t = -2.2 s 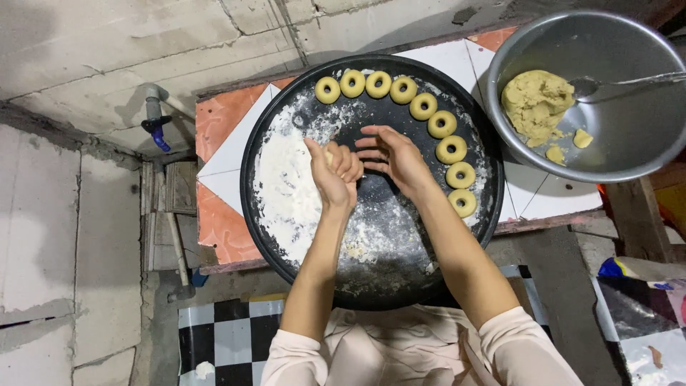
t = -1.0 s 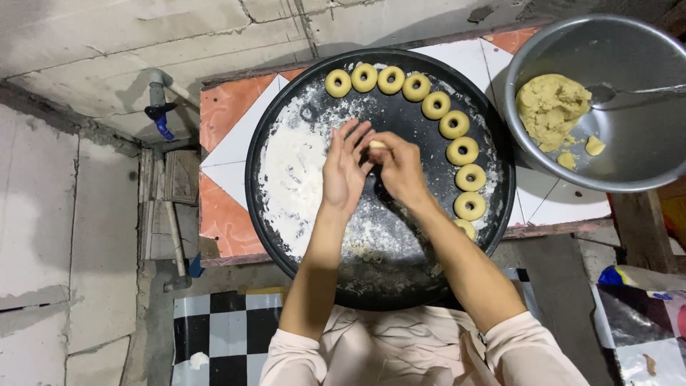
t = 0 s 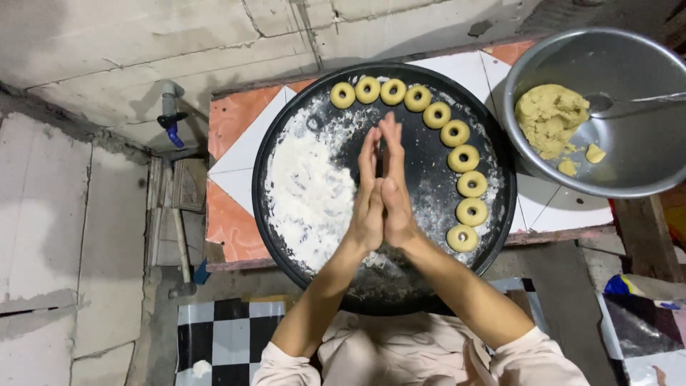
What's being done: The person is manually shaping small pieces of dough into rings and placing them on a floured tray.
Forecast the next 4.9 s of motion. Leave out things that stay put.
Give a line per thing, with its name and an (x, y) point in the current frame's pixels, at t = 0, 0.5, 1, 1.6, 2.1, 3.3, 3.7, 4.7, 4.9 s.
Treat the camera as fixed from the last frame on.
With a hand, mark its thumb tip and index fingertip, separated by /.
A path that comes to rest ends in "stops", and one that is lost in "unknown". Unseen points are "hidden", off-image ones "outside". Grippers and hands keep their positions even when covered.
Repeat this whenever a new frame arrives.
small piece of yellow dough: hidden hidden hidden (398, 231) (399, 237) (391, 241) (391, 233) (409, 220) (376, 230)
left hand: (365, 177)/(370, 139) (393, 193)/(389, 123) (390, 212)/(385, 113) (382, 230)/(375, 118) (412, 246)/(383, 133) (412, 251)/(371, 151) (380, 238)/(364, 157) (437, 301)/(393, 191) (359, 204)/(353, 132)
right hand: (387, 177)/(383, 122) (407, 192)/(413, 134) (413, 194)/(418, 135) (416, 216)/(415, 148) (420, 190)/(417, 121) (410, 227)/(411, 135) (417, 227)/(426, 126) (441, 140)/(453, 91) (380, 236)/(399, 180)

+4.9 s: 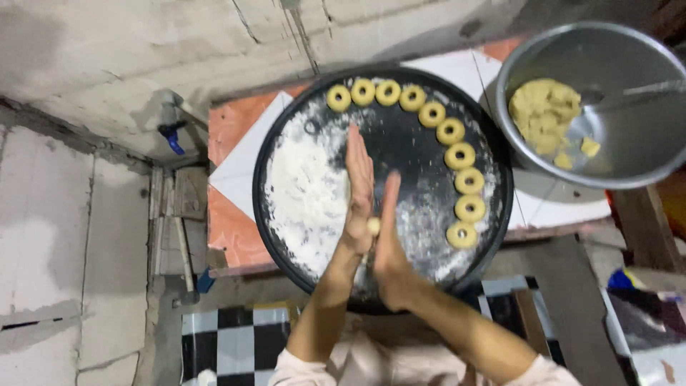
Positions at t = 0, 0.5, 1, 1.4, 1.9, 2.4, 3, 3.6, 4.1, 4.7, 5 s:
small piece of yellow dough: (374, 226) (379, 227) (361, 143) (374, 166) (377, 186) (372, 166) (365, 162) (355, 161) (358, 164) (353, 159) (348, 157)
left hand: (356, 201)/(349, 131) (363, 228)/(377, 147) (368, 143)/(364, 137) (359, 145)/(381, 151) (369, 151)/(386, 167) (366, 150)/(385, 160) (369, 154)/(383, 159) (363, 152)/(370, 146) (358, 151)/(368, 146) (350, 146)/(353, 129) (328, 141)/(332, 123)
right hand: (378, 232)/(395, 176) (389, 198)/(415, 154) (383, 147)/(373, 131) (374, 161)/(358, 168) (370, 165)/(353, 177) (369, 168)/(360, 175) (369, 169)/(365, 184) (365, 169)/(359, 178) (368, 175)/(364, 190) (368, 174)/(362, 184) (370, 176)/(368, 150)

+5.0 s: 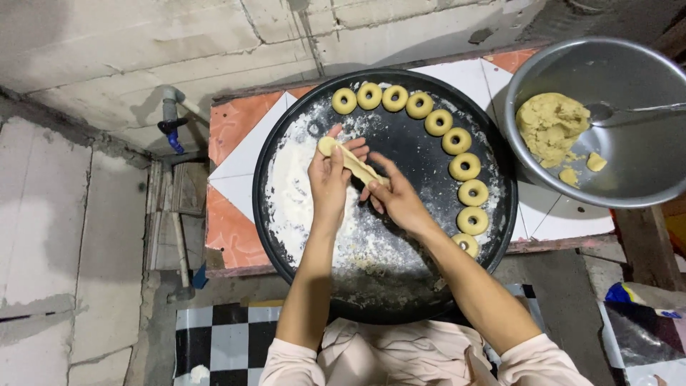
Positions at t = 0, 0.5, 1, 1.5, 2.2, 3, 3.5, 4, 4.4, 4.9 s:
small piece of yellow dough: (353, 163) (343, 173) (355, 171) (382, 175) (377, 174) (360, 173) (358, 172) (354, 171) (368, 165) (335, 163)
left hand: (333, 147)/(338, 128) (310, 147)/(326, 133) (332, 149)/(360, 139) (387, 159)/(404, 164) (397, 171)/(409, 165) (359, 154)/(368, 149) (365, 160)/(363, 143) (334, 149)/(355, 143) (378, 167)/(382, 151) (333, 152)/(347, 151)
right hand: (374, 183)/(373, 156) (371, 203)/(369, 152) (373, 193)/(362, 183) (383, 164)/(409, 157) (382, 177)/(382, 196) (366, 199)/(370, 161) (369, 192)/(375, 148) (366, 211)/(351, 175) (380, 178)/(387, 150) (378, 179)/(372, 170)

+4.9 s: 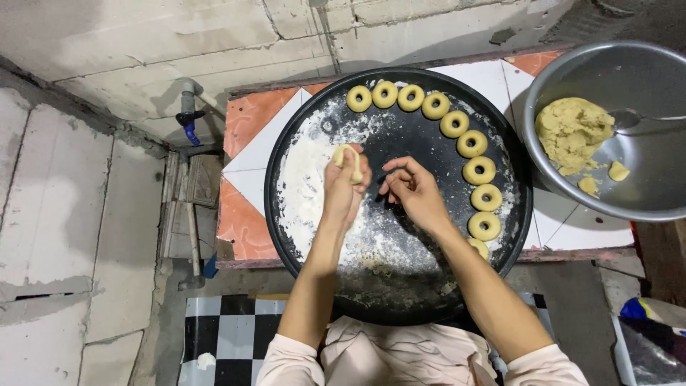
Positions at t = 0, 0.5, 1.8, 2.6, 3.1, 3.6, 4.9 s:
small piece of yellow dough: (348, 161) (363, 167) (371, 189) (417, 173) (423, 177) (403, 168) hidden
left hand: (347, 149)/(361, 149) (341, 150)/(375, 150) (351, 155)/(373, 147) (347, 157)/(376, 147) (404, 174)/(399, 148) (413, 179)/(410, 157) (348, 179)/(374, 124)
right hand: (390, 179)/(385, 169) (391, 179)/(385, 169) (357, 204)/(363, 168) (416, 161)/(410, 157) (413, 181)/(432, 148) (444, 149)/(422, 127) (395, 188)/(400, 148)

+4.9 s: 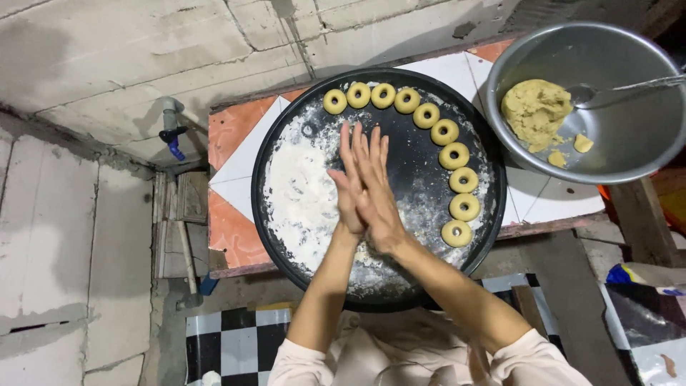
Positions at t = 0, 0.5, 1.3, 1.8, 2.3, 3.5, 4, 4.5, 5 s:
small piece of yellow dough: hidden (375, 201) (372, 208) (370, 213) (374, 223) (398, 193) (348, 164) (364, 154) (362, 152)
left hand: (325, 170)/(344, 118) (361, 175)/(349, 106) (384, 179)/(355, 110) (352, 160)/(346, 106) (388, 212)/(353, 148) (400, 252)/(389, 151) (357, 150)/(379, 138) (354, 128)/(369, 134) (363, 135)/(381, 149)
right hand: (372, 175)/(373, 139) (377, 174)/(371, 131) (391, 179)/(376, 122) (386, 204)/(391, 151) (382, 214)/(389, 156) (423, 137)/(444, 88) (383, 131)/(393, 87) (364, 169)/(358, 151) (360, 166)/(356, 160)

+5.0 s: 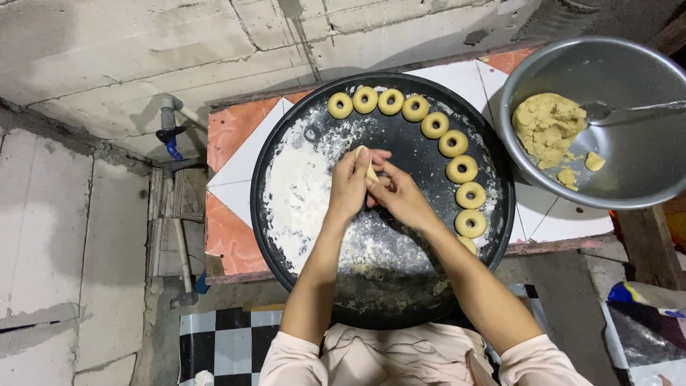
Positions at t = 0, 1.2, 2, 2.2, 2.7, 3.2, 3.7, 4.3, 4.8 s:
small piece of yellow dough: (368, 165) (368, 160) (363, 159) (358, 157) (345, 158) (334, 172) (373, 157) (358, 147) (352, 160)
left hand: (369, 148)/(387, 162) (379, 156)/(393, 155) (361, 149)/(373, 148) (350, 145)/(363, 143) (325, 142)/(340, 135) (301, 143)/(315, 132) (374, 158)/(386, 153) (376, 163)/(359, 126) (330, 146)/(358, 151)
right hand: (365, 180)/(361, 172) (379, 168)/(373, 181) (372, 175)/(368, 186) (373, 180)/(364, 175) (374, 181)/(364, 185) (368, 209)/(354, 198) (382, 173)/(391, 144) (381, 173)/(384, 167) (370, 182)/(374, 177)

